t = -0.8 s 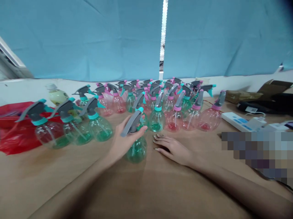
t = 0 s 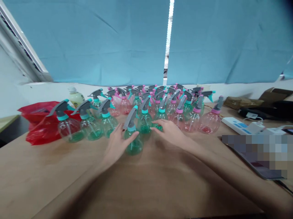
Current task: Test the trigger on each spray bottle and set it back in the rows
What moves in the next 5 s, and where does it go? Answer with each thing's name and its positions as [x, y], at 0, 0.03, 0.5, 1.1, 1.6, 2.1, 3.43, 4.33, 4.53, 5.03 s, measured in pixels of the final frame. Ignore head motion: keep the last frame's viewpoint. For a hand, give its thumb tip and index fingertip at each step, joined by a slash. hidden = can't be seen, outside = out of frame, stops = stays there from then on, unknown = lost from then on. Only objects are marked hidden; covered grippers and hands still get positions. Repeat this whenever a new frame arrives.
green spray bottle with grey and teal trigger head: [133, 136] [131, 135] [127, 124] [128, 120] [126, 120] [126, 119] [128, 117] stops
green spray bottle with grey and teal trigger head: [145, 118] [145, 118] [144, 119] [145, 118] [143, 118] [143, 118] [151, 140] [151, 135] stops
left hand: [137, 131]/[132, 128] [135, 130]/[130, 126] [131, 121]/[126, 118] [130, 118]/[127, 113] [128, 130]/[122, 114] [128, 130]/[123, 115] [155, 130]/[161, 123] [157, 127]/[161, 119] stops
right hand: [152, 128]/[152, 124] [152, 127]/[151, 122] [145, 120]/[149, 111] [140, 121]/[147, 114] [138, 121]/[146, 114] [139, 121]/[147, 113] [166, 148]/[165, 139] [168, 149]/[164, 139] stops

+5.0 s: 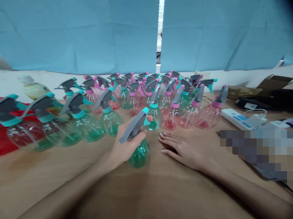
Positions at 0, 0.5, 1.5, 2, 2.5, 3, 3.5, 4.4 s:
left hand: [146, 131]/[151, 118] [146, 131]/[150, 121] [144, 131]/[150, 124] [144, 131]/[148, 128] [145, 130]/[150, 122] [144, 130]/[145, 129] [144, 130]/[145, 130] [144, 130]/[149, 124]

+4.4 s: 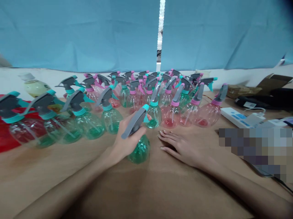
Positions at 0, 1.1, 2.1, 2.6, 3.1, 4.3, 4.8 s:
left hand: [144, 127]/[148, 122] [143, 129]/[143, 130] [145, 129]/[148, 121] [144, 128]/[147, 125] stops

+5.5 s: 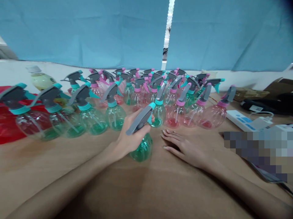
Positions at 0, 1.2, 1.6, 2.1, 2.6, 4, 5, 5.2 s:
green spray bottle with grey and teal trigger head: [141, 137] hidden [138, 139] [133, 130] [134, 114] [137, 109] stops
green spray bottle with grey and teal trigger head: [158, 108] [158, 108] [158, 108] [158, 108] [158, 108] [157, 112] [146, 145] [144, 143]
right hand: [166, 149]/[161, 136] [165, 151]/[160, 137] [145, 156]/[147, 130] [135, 135]/[141, 125] [130, 121]/[141, 105] [151, 114]/[161, 109] [157, 153]/[154, 135] [162, 148]/[159, 136]

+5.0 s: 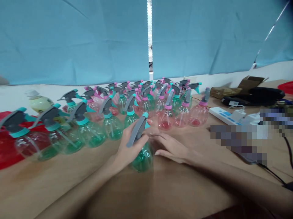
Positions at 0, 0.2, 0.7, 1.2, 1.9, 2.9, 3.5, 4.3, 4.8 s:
left hand: [146, 134]/[151, 124] [144, 133]/[150, 124] [145, 133]/[148, 132] [146, 133]/[150, 121] [146, 133]/[151, 120] [147, 134]/[151, 122] [146, 133]/[150, 124] [147, 133]/[149, 128] [146, 134]/[149, 131]
right hand: [154, 155]/[149, 139] [159, 150]/[155, 139] [159, 150]/[154, 138] [160, 150]/[155, 138] stops

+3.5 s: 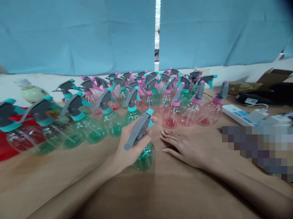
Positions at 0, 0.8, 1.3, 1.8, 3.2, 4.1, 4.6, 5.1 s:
left hand: [149, 134]/[154, 123] [150, 134]/[152, 129] [149, 135]/[153, 132] unknown

